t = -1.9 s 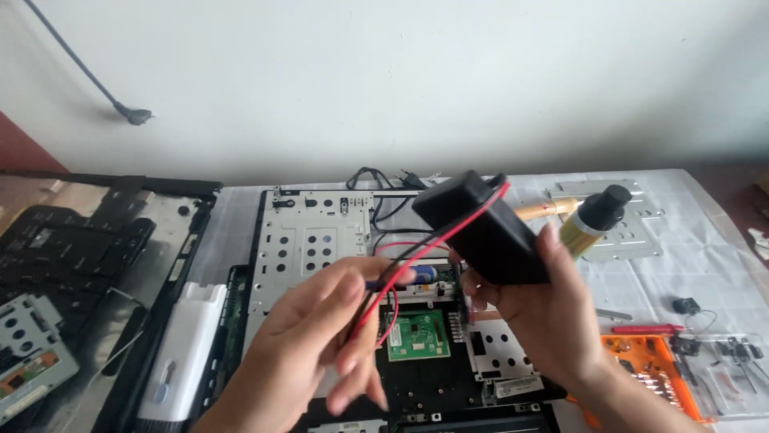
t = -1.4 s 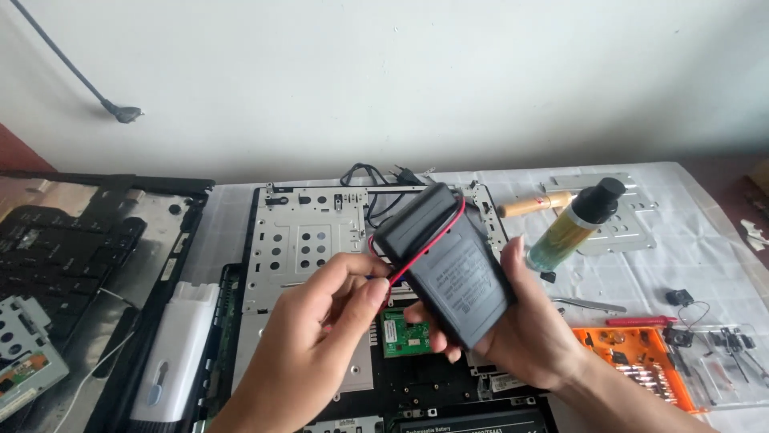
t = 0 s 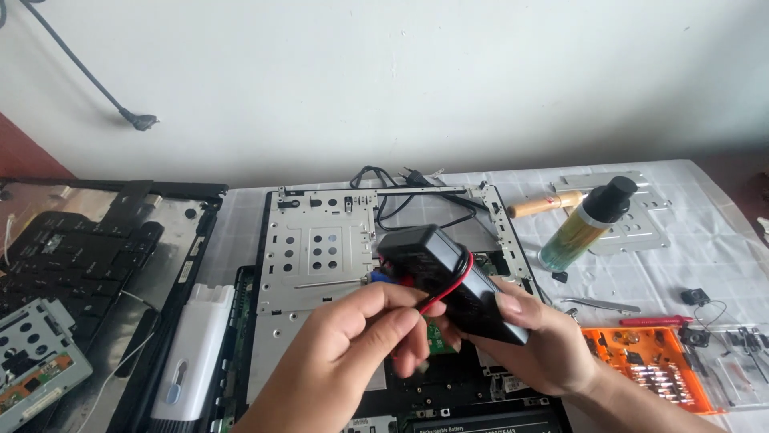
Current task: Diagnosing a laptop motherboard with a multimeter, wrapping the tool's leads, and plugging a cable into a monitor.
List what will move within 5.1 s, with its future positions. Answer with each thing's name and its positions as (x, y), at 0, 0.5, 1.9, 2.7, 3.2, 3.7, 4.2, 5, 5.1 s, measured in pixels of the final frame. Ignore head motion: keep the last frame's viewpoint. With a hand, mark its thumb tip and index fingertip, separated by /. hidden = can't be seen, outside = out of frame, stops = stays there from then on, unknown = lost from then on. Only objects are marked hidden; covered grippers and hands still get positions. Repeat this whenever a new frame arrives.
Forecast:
black digital multimeter: (451, 283) (465, 267) (447, 281) (480, 276) (475, 284) (492, 260) (474, 284) (459, 272) (458, 295)
red and black test leads: (445, 289) (448, 271) (426, 286) (473, 275) (467, 286) (486, 266) (476, 301) (455, 294) (453, 302)
left hand: (412, 314)/(441, 322) (406, 298)/(412, 299) (402, 304)/(428, 305) (424, 325)/(414, 333) (399, 314)/(414, 340) (432, 335)/(420, 338) (444, 341)/(461, 330) (416, 318)/(406, 320) (423, 330)/(415, 332)
right hand: (501, 300)/(448, 313) (525, 262)/(444, 276) (505, 273)/(460, 242) (538, 290)/(436, 303) (534, 292)/(439, 279) (546, 247)/(459, 256) (513, 260)/(452, 278) (467, 335)/(456, 254) (486, 341)/(438, 299)

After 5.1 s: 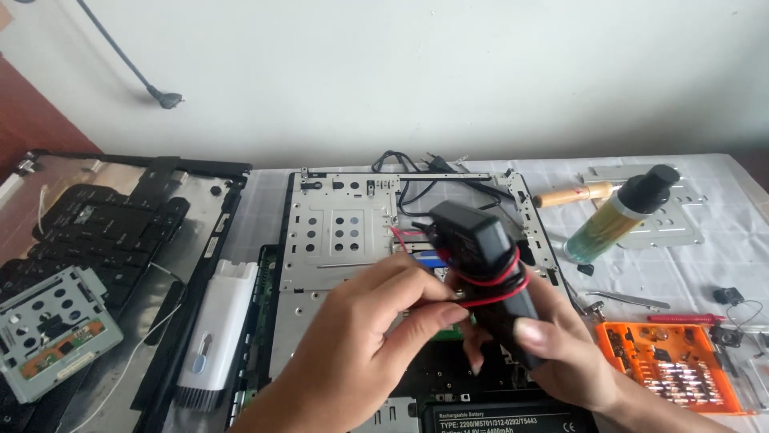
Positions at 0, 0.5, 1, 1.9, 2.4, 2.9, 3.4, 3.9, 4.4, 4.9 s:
black digital multimeter: (490, 279) (495, 268) (504, 257) (490, 274) (475, 272) (509, 266) (498, 266) (496, 251) (503, 253) (496, 247)
red and black test leads: (490, 284) (498, 270) (501, 265) (500, 272) (481, 278) (504, 253) (495, 263) (501, 260) (498, 252) (496, 246)
left hand: (458, 311)/(449, 313) (458, 316)/(440, 333) (445, 303)/(448, 301) (468, 305)/(483, 269) (457, 305)/(465, 293) (452, 299)/(447, 297) (461, 304)/(454, 296) (462, 322)/(475, 323) (439, 293)/(451, 312) (452, 311)/(465, 310)
right hand: (521, 326)/(467, 284) (539, 292)/(468, 295) (567, 251)/(484, 258) (536, 243)/(467, 249) (452, 367)/(475, 253) (530, 308)/(475, 263) (527, 307)/(467, 259) (517, 294)/(483, 234) (547, 271)/(483, 272) (552, 232)/(473, 254)

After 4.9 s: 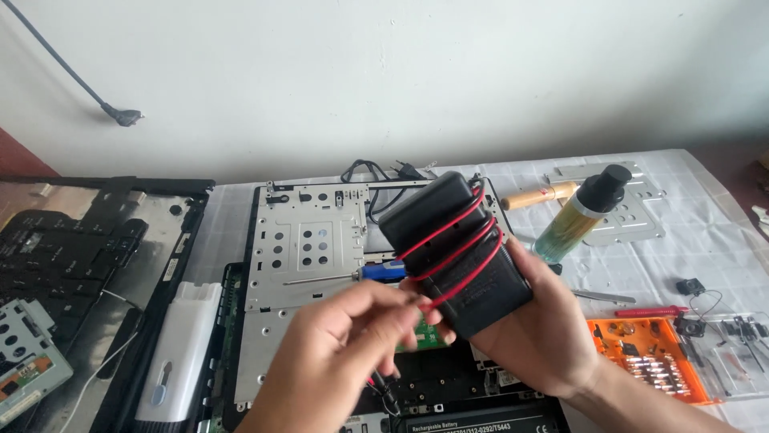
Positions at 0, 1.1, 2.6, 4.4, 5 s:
black digital multimeter: (457, 255) (429, 354) (493, 304) (655, 282) (655, 282)
red and black test leads: (454, 255) (467, 361) (480, 290) (653, 276) (653, 276)
left hand: (412, 323)/(426, 321) outside/(450, 301) (322, 243)/(336, 221) (362, 284)/(369, 264) (330, 279)/(346, 272)
right hand: (510, 238)/(435, 263) (463, 304)/(441, 329) (517, 277)/(491, 285) (632, 302)/(649, 245) (429, 262)/(418, 253)

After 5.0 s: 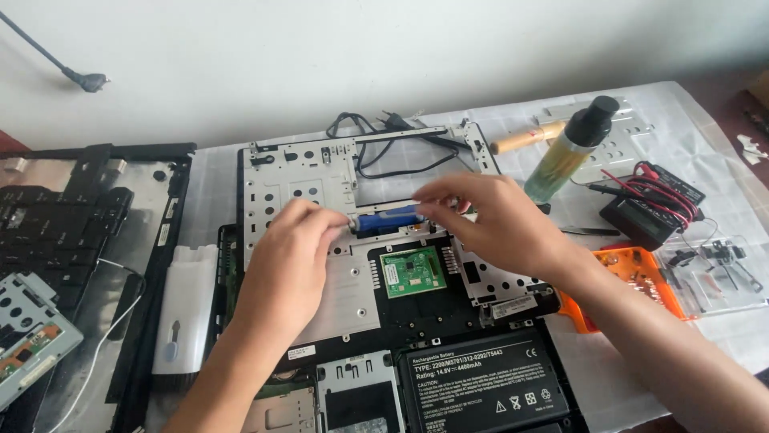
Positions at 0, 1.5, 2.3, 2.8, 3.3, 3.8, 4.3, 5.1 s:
small green circuit board: (412, 272) (414, 272) (418, 284) (420, 269) (422, 276) (424, 276) (421, 275) (394, 250)
left hand: (330, 232)/(345, 225) (334, 228)/(346, 224) (398, 280)/(406, 269) (395, 251)/(404, 250) (407, 257)/(412, 254) (402, 255)/(411, 254) (404, 254)/(412, 253) (366, 244)/(377, 248)
right hand: (427, 207)/(416, 200) (443, 259)/(439, 259) (445, 283)/(430, 285) (449, 289)/(439, 269) (465, 292)/(438, 275) (463, 279)/(446, 276) (464, 292)/(441, 278) outside/(478, 427)

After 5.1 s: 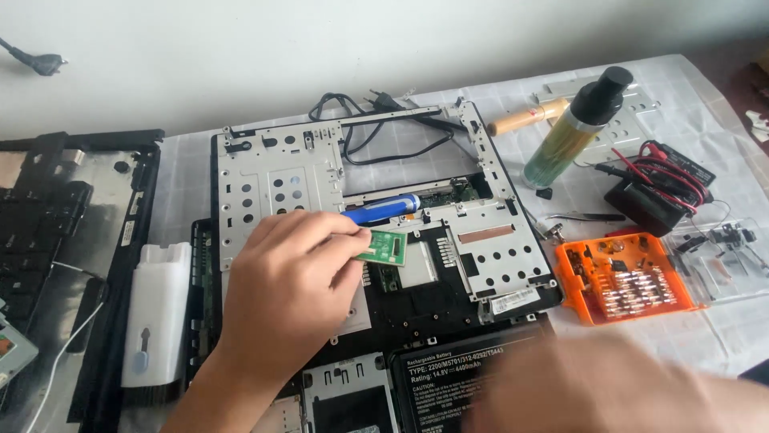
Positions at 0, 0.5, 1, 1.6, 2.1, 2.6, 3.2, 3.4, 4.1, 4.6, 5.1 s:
small green circuit board: (381, 247) (393, 256) (393, 272) (392, 269) (392, 268) (392, 269) (392, 270) (393, 270) (404, 273) (407, 273) (417, 271)
left hand: (350, 240)/(362, 245) (363, 245)/(370, 241) (363, 260)/(376, 260) (359, 266)/(380, 255) (359, 266)/(378, 260) (358, 268)/(376, 260) (361, 274)/(379, 258) (382, 296)/(379, 264) (401, 306)/(411, 264) (418, 298)/(416, 250) (399, 218)/(398, 179)

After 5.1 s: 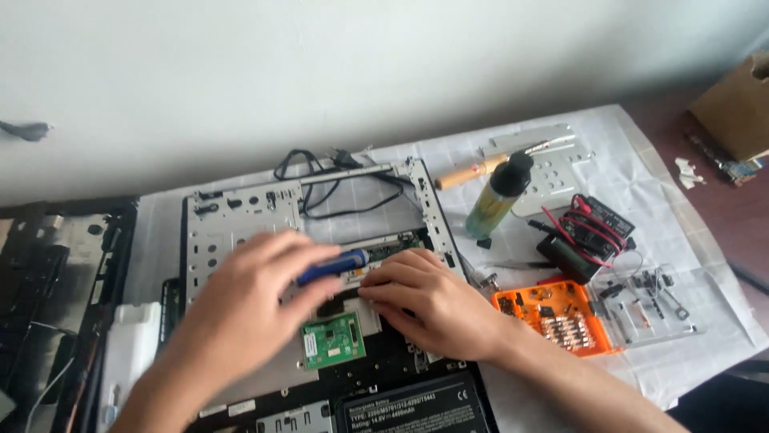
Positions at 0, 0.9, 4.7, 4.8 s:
black power cord with plug: (320, 166) (341, 169) outside outside
left hand: (336, 288)/(339, 250) (332, 180)/(333, 169) (324, 238)/(321, 205) (331, 278)/(325, 235)
right hand: (374, 307)/(362, 292) (383, 294)/(379, 277) (370, 312)/(376, 313) (371, 306)/(372, 294)

